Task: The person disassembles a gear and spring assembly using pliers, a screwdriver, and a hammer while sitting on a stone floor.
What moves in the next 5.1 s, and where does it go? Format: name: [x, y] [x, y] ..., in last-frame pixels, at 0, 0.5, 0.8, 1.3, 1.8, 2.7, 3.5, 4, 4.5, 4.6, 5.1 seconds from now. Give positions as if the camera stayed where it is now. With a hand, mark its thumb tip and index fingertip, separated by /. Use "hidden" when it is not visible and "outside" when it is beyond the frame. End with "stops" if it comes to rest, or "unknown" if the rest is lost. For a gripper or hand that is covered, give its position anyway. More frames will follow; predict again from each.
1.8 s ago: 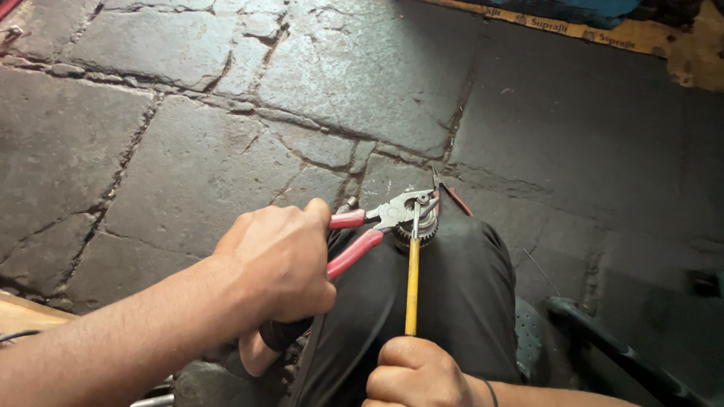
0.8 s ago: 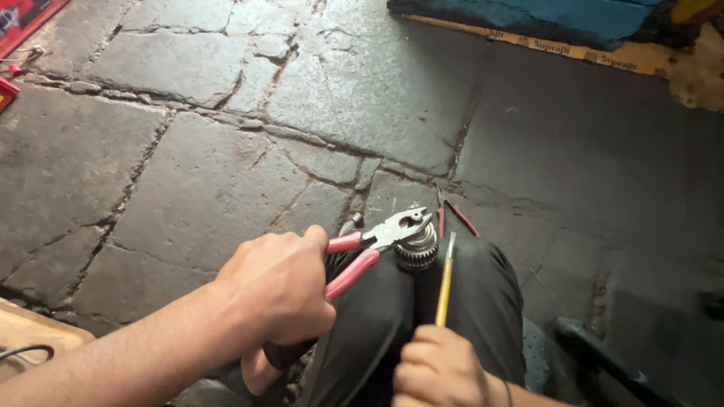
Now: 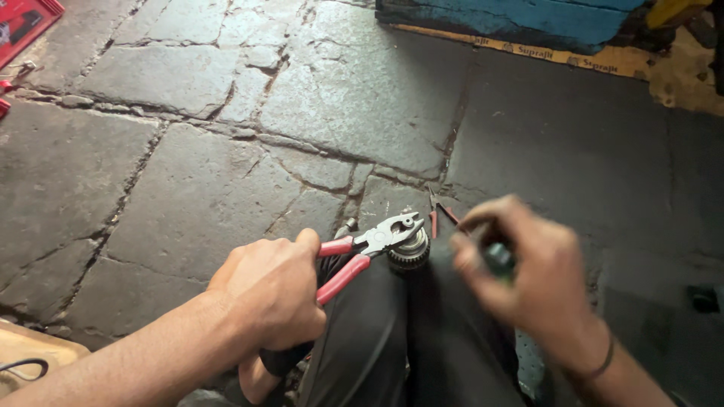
red-handled combination pliers: [358, 250] [357, 252] [359, 252] [348, 250] [345, 260] [365, 253] [374, 253] [374, 255] [379, 255] stops
yellow screwdriver with green handle: [496, 256] [508, 289] [512, 298] [515, 306] [515, 306] [585, 224] [501, 310] [494, 315] [485, 327] [484, 327] [482, 337]
metal gear and spring assembly: [408, 246] [408, 249] [407, 249] [393, 252] [388, 260] [398, 256] [408, 241] stops
left hand: [302, 309]/[297, 266] [298, 311]/[296, 271] [300, 312]/[294, 264] [293, 306]/[287, 268] [290, 317]/[282, 268] [314, 312]/[302, 265] [323, 309]/[309, 265] [328, 314]/[314, 276] [343, 317]/[318, 270] [335, 312]/[317, 270] [337, 315]/[318, 271]
right hand: [450, 240]/[466, 226] [473, 251]/[480, 256] [477, 262]/[481, 263] [478, 254]/[489, 256] [465, 279]/[469, 274] [596, 274]/[600, 257] [524, 364]/[514, 313] [516, 355]/[496, 309] [496, 358]/[483, 303] [497, 358]/[489, 309] [490, 361]/[480, 310]

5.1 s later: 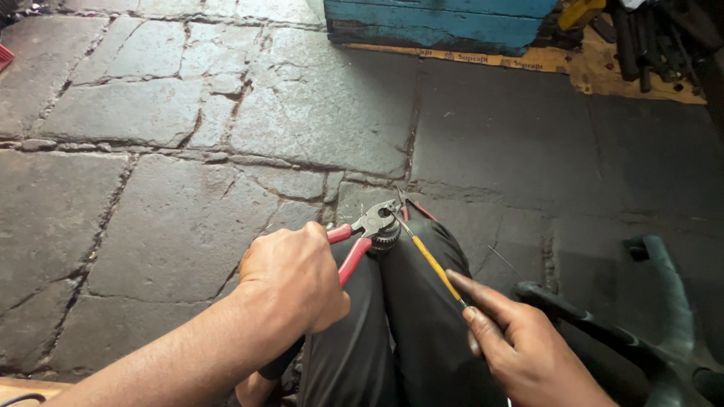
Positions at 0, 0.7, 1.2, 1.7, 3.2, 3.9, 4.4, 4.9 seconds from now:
red-handled combination pliers: [359, 235] [357, 235] [348, 239] [342, 246] [224, 345] [319, 249] [323, 206] [323, 206]
yellow screwdriver with green handle: [454, 292] [462, 287] [471, 275] [475, 266] hidden [425, 245] stops
metal gear and spring assembly: [385, 234] [385, 233] [379, 237] [381, 242] [352, 197] [371, 221] [363, 225] [316, 236]
left hand: [326, 292]/[304, 257] [320, 293]/[302, 255] [303, 298]/[290, 258] [296, 300]/[284, 262] [236, 325]/[233, 317] [322, 277]/[299, 270] [361, 250]/[364, 217] [333, 240]/[327, 237]
right hand: [465, 314]/[452, 274] [474, 315]/[459, 271] [484, 301]/[471, 264] [494, 296]/[480, 260] [400, 239]/[415, 234] [360, 233]/[376, 213] [351, 245]/[365, 221] [353, 238]/[357, 247]

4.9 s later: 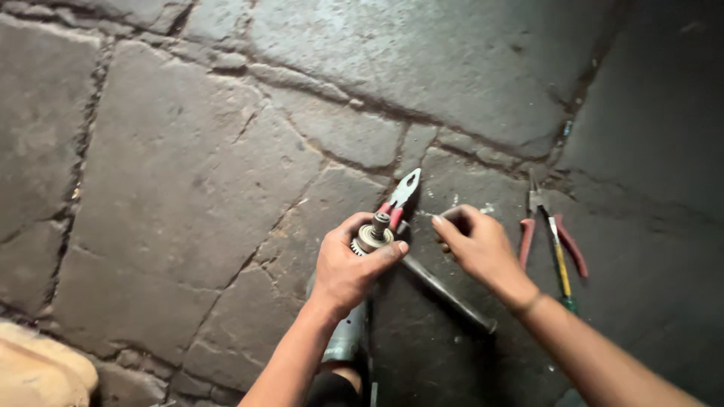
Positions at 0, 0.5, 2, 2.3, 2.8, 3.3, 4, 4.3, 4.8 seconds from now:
red-handled combination pliers: [395, 206] [375, 206] hidden hidden hidden hidden hidden outside outside
yellow screwdriver with green handle: [565, 283] [565, 283] [565, 283] [565, 283] [565, 283] [565, 283] [565, 283] [565, 283] [521, 252]
metal gear and spring assembly: [373, 239] [335, 259] hidden hidden hidden hidden hidden outside outside
left hand: [402, 249]/[391, 231] [368, 262]/[356, 250] unknown
right hand: [433, 222]/[435, 229] [380, 191]/[397, 205] outside outside outside outside outside [562, 317]/[554, 295] [513, 263]/[540, 248]

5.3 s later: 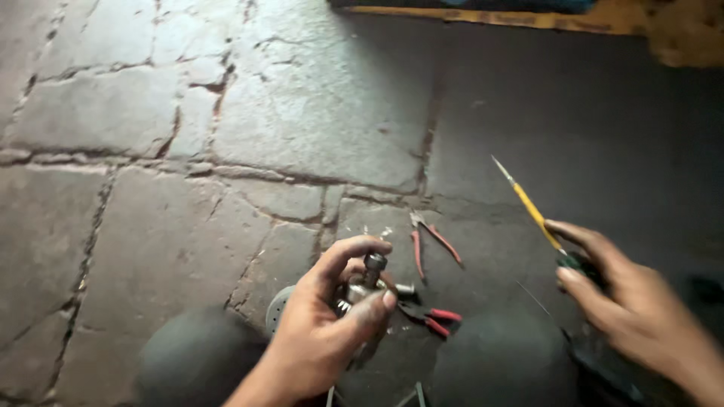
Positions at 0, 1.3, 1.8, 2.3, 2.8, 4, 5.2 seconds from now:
yellow screwdriver with green handle: [551, 239] outside outside outside outside outside outside
metal gear and spring assembly: [362, 293] [418, 309] [421, 315] [436, 343] [425, 325] [425, 328] [424, 345]
left hand: [388, 305]/[383, 257] [445, 328]/[444, 280] [451, 329]/[450, 288] [457, 356]/[468, 311] [452, 343]/[455, 299] [453, 342]/[456, 300] [443, 352]/[451, 290]
right hand: [574, 287]/[573, 250] outside/[610, 394] outside/[596, 398] outside/[582, 371] outside/[622, 405] outside outside

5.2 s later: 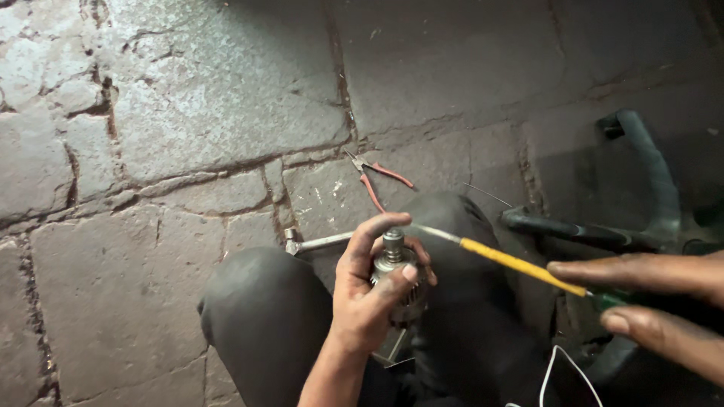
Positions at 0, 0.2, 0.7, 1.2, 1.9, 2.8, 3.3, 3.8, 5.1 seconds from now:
yellow screwdriver with green handle: [560, 283] [568, 294] [590, 303] [543, 191] [515, 286] [496, 305] [496, 303] [492, 302] [471, 283]
metal gear and spring assembly: [397, 271] [400, 277] [404, 278] [380, 256] [373, 245] [380, 246] stops
left hand: [414, 270]/[405, 219] [408, 266]/[396, 232] [415, 277]/[412, 253] [404, 250]/[395, 215] [398, 238]/[376, 202] [396, 235]/[384, 204] [398, 237]/[385, 205] [394, 233]/[382, 202] [400, 236]/[374, 194]
right hand: [593, 317]/[541, 274] [621, 321]/[570, 276] [650, 347]/[604, 296] [571, 225]/[558, 189] [543, 314]/[522, 271] [524, 345]/[504, 294] [522, 340]/[505, 291] [519, 337]/[503, 301] [492, 313]/[473, 276]

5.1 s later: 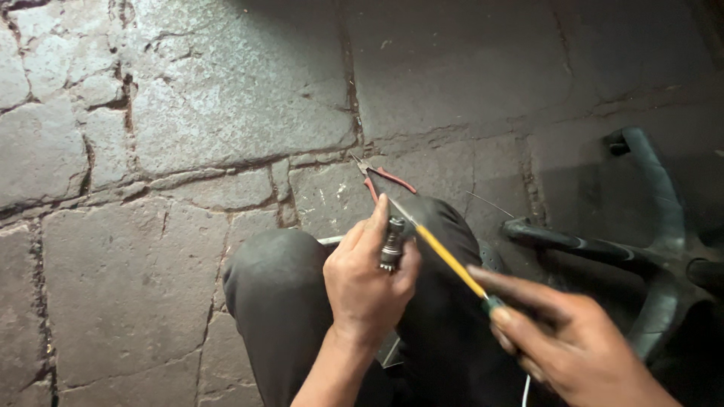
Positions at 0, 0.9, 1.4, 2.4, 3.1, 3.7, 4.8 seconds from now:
yellow screwdriver with green handle: [477, 289] [505, 231] [503, 259] [540, 283] [542, 264] [528, 247] [524, 243]
metal gear and spring assembly: [391, 246] [403, 269] [401, 266] [380, 230] [381, 233] [380, 232] [382, 225]
left hand: [409, 237]/[386, 196] [412, 256]/[407, 241] [385, 236]/[412, 224] [407, 231]/[393, 192] [408, 218]/[389, 191] [396, 208]/[383, 188] [398, 204]/[385, 188]
right hand: [497, 320]/[480, 283] [522, 268]/[513, 225] [525, 301]/[519, 255] [583, 324]/[556, 277] [586, 295]/[544, 256] [574, 274]/[528, 236] [558, 274]/[508, 234]

